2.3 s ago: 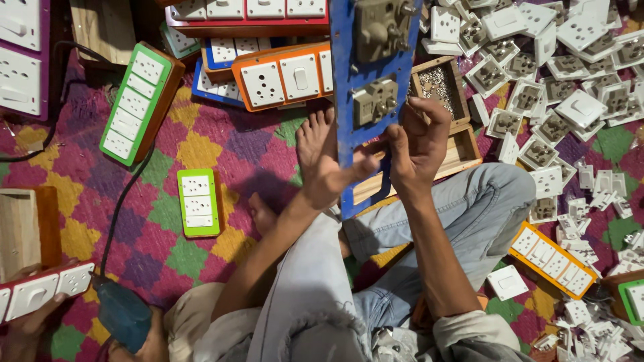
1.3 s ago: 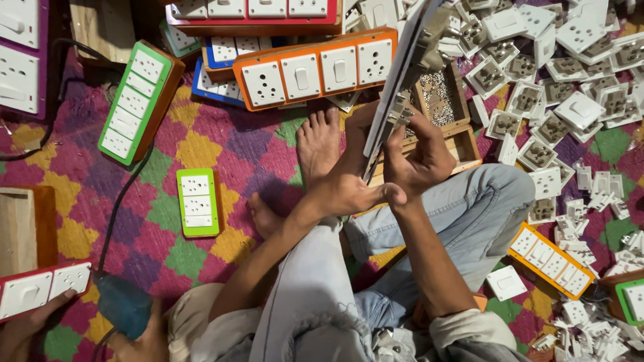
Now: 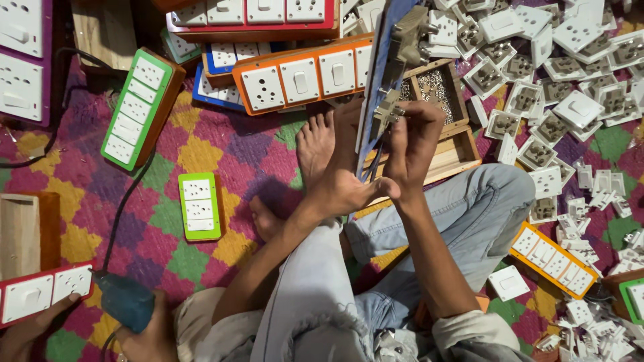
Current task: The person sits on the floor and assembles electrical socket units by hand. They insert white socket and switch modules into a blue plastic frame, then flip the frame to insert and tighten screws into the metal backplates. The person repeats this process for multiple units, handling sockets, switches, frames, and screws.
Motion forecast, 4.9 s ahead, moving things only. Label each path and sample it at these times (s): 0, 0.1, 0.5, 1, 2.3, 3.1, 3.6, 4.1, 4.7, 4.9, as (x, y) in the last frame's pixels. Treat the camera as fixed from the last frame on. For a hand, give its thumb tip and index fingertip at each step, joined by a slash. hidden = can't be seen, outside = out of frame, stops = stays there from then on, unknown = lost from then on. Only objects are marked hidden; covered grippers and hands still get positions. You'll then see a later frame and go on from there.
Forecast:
blue plastic frame with socket and switch: (382, 99) (386, 97) (386, 94) (389, 93) (391, 91) (356, 152) (351, 155) stops
left hand: (401, 196)/(377, 111) (400, 189)/(367, 112) (381, 157)/(356, 99) (368, 158)/(358, 105) (396, 158)/(372, 65) (362, 179)/(363, 115) (355, 166)/(367, 118) (353, 163)/(370, 122) (362, 166)/(374, 138) (351, 162)/(375, 133)
right hand: (402, 121)/(408, 108) (392, 125)/(403, 111) (389, 126)/(400, 117) (396, 119)/(399, 111) (450, 118)/(444, 109) (397, 133)/(398, 120) (453, 113)/(457, 106) (386, 139)/(391, 133) (383, 137)/(398, 119) (385, 122)/(397, 103)

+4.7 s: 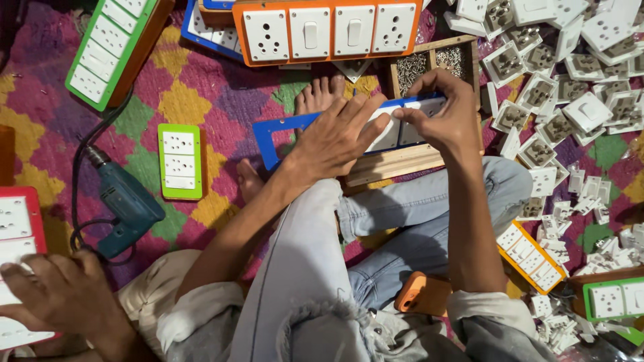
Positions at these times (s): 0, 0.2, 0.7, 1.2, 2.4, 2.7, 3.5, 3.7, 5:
blue plastic frame with socket and switch: (360, 130) (358, 126) (391, 82) (389, 75) (394, 86) (400, 88) (402, 88) (402, 90) (391, 87)
left hand: (366, 142)/(386, 113) (355, 135)/(388, 107) (379, 126)/(361, 48) (376, 138)/(417, 40) (381, 135)/(403, 73) (391, 142)/(400, 95) (390, 146)/(406, 84) (388, 147)/(405, 87) (373, 135)/(390, 76)
right hand: (394, 112)/(415, 94) (401, 96)/(419, 76) (474, 87)/(474, 81) (447, 100)/(449, 94) (440, 72)/(456, 58) (446, 69)/(457, 65) (441, 76)/(458, 62) (440, 72)/(456, 56) (433, 93)/(453, 77)

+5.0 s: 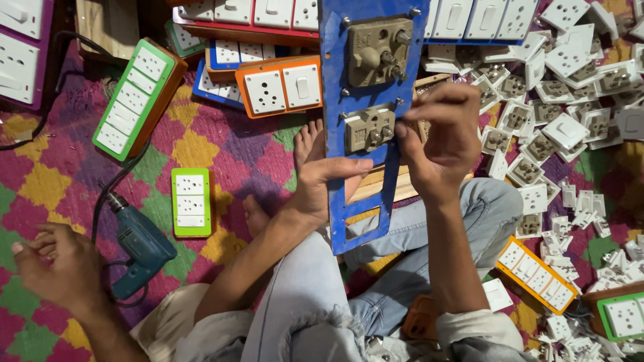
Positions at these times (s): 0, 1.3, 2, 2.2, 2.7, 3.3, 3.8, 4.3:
blue plastic frame with socket and switch: (368, 123) (376, 125) (449, 183) (446, 192) (439, 212) (443, 226) stops
left hand: (358, 164)/(368, 114) (366, 165)/(376, 119) (305, 248)/(301, 237) (294, 256)/(291, 250) (293, 267)/(294, 260) (321, 290)/(326, 282) (336, 282)/(340, 274) (351, 286)/(352, 278)
right hand: (403, 126)/(415, 112) (404, 124)/(421, 112) (452, 205)/(433, 180) (453, 204)/(437, 195) (449, 214)/(424, 202) (445, 211)/(438, 225) (452, 207)/(437, 210) (447, 214)/(433, 215)

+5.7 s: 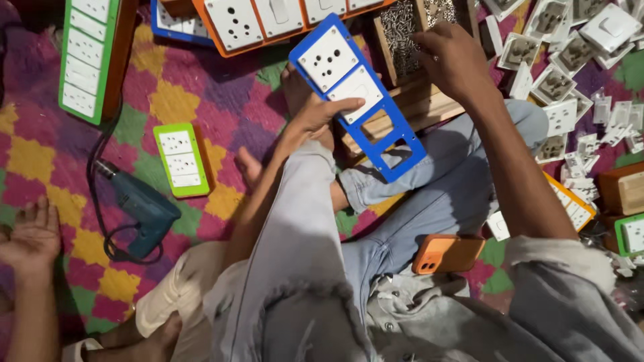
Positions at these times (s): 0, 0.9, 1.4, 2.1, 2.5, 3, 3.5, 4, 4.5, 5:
blue plastic frame with socket and switch: (357, 99) (352, 99) (353, 98) (352, 98) (350, 98) (352, 97) (346, 94) (382, 83) (396, 21) (322, 29)
left hand: (357, 107)/(358, 86) (357, 106)/(361, 69) (359, 106)/(359, 68) (355, 105)/(355, 82) (311, 97)/(319, 71) (213, 31)/(259, 23) (348, 86)/(350, 73) (357, 135)/(398, 72) (366, 92)/(349, 9) (288, 48)/(359, 24)
right hand: (418, 54)/(417, 41) (414, 77)/(410, 68) (404, 88)/(409, 93) (383, 97)/(378, 94) (377, 98)/(379, 91) (376, 94)/(378, 83) (384, 107)/(383, 115) (438, 76)/(437, 51) outside (438, 46)/(432, 43)

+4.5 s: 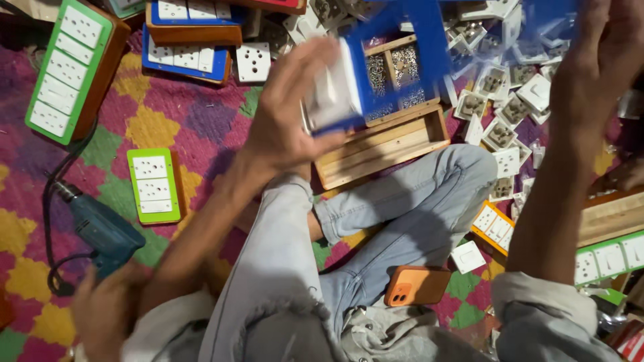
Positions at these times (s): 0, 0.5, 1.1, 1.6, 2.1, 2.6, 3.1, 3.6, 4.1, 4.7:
blue plastic frame with socket and switch: (372, 70) (309, 72) (323, 66) (315, 69) (318, 70) (319, 70) (299, 70) (205, 80) (116, 115) (142, 111)
left hand: (345, 127)/(333, 57) (278, 84)/(341, 71) (290, 91)/(342, 75) (284, 81)/(333, 76) (287, 83)/(322, 82) (287, 83)/(320, 85) (263, 77)/(326, 74) (186, 106)/(240, 60) (105, 158)/(148, 93) (134, 154)/(186, 105)
right hand: (572, 11)/(560, 19) (405, 95)/(400, 93) (411, 77)/(412, 70) (370, 84)/(373, 71) (344, 71)/(344, 60) (350, 71)/(351, 62) (384, 66)/(387, 57) (354, 115)/(352, 109) (309, 119)/(302, 107) (287, 79)/(271, 62)

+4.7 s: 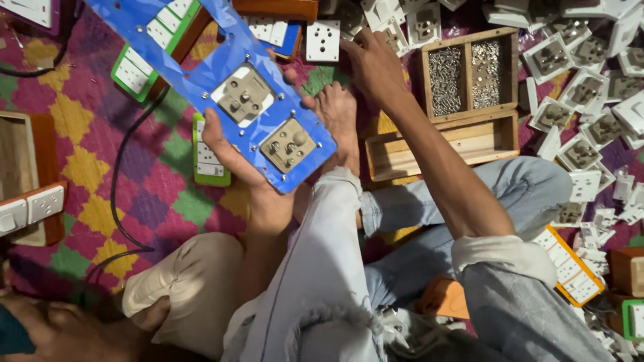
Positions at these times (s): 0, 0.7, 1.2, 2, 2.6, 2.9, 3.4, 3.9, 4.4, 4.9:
blue plastic frame with socket and switch: (221, 75) (243, 85) (275, 77) (279, 80) (281, 83) (291, 81) (311, 84) stops
left hand: (209, 116)/(261, 75) (11, 339)/(12, 291) (33, 331)/(24, 294) (160, 186)/(188, 136) (255, 108)/(322, 68) (261, 107)/(329, 76) (281, 108)/(333, 88) (284, 106)/(331, 89) (276, 102)/(328, 89) (276, 101)/(329, 85)
right hand: (354, 62)/(341, 42) (354, 58)/(349, 46) (354, 54)/(354, 42) (413, 89)/(413, 80) (416, 87)/(417, 83) (396, 91)/(397, 76) (342, 80)/(341, 64) (344, 79)/(342, 64) (344, 91)/(340, 74) (345, 93)/(350, 76)

